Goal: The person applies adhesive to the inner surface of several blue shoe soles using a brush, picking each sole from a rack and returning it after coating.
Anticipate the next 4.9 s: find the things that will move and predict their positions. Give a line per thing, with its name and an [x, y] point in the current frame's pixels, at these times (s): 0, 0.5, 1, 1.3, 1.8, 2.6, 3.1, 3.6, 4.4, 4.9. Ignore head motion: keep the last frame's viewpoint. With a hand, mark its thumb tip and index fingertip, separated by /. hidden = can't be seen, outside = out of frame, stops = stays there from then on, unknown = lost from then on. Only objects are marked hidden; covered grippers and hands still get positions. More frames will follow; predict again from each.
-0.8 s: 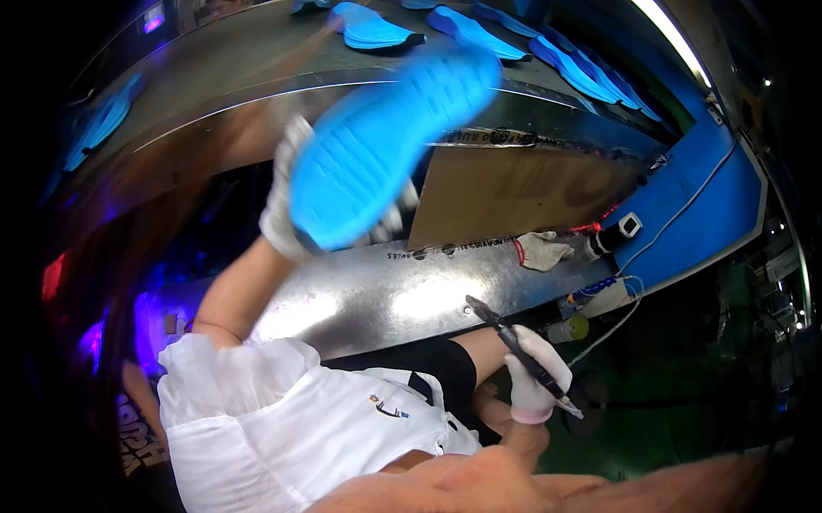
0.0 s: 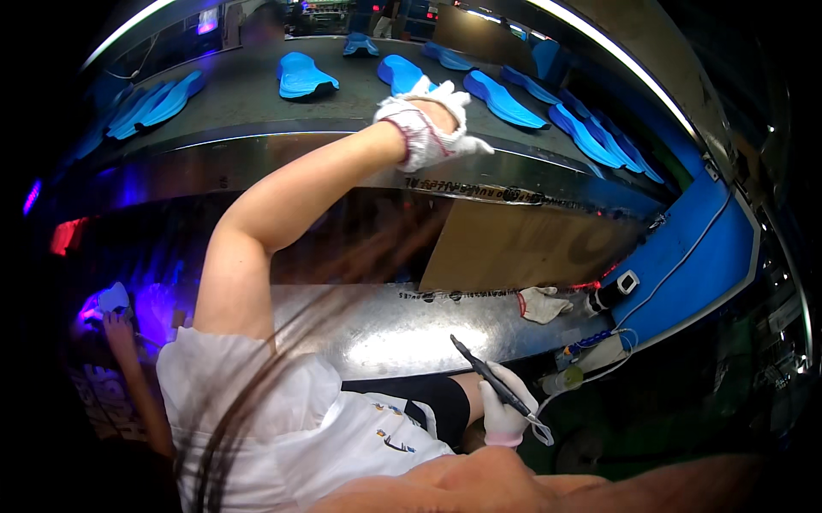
blue shoe sole: [173, 100] [173, 100] [181, 99] [190, 96] [445, 269] [464, 332] [492, 334] [490, 320] [486, 313] [495, 324]
black adhesive brush with tube: [492, 378] [473, 367] [485, 371] [493, 376] [533, 386] [502, 362] [504, 355] [517, 359] [472, 365] [460, 380]
left hand: [481, 140]/[459, 106] [172, 105]/[159, 101] [175, 112]/[166, 108] [186, 105]/[178, 104] [410, 362]/[415, 352] [440, 323]/[470, 354] [448, 323]/[487, 351] [439, 310]/[489, 336] [433, 309]/[482, 330] [462, 286]/[492, 315]
right hand: [481, 381]/[493, 368] [462, 373]/[472, 359] [481, 378]/[491, 366] [488, 380]/[498, 369] [529, 384]/[535, 378] [508, 360]/[508, 359] [494, 349]/[504, 344] [491, 358]/[504, 350] [468, 363]/[477, 356] [461, 381]/[467, 369]

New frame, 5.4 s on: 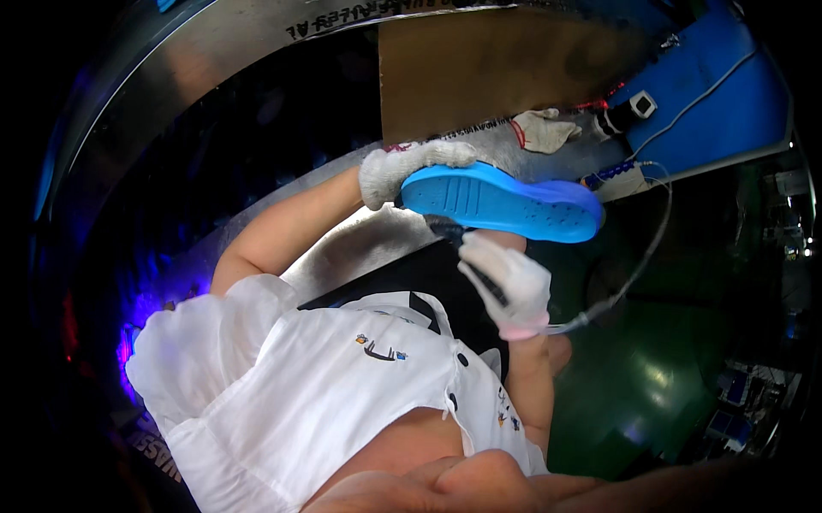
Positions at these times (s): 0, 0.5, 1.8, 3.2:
black adhesive brush with tube: [475, 263] [508, 251] [554, 265] [427, 179]
left hand: [458, 146]/[470, 172] [472, 133]/[477, 159] unknown
right hand: [472, 268]/[473, 249] [497, 262]/[499, 248] [539, 276]/[554, 258] [681, 456]/[688, 448]

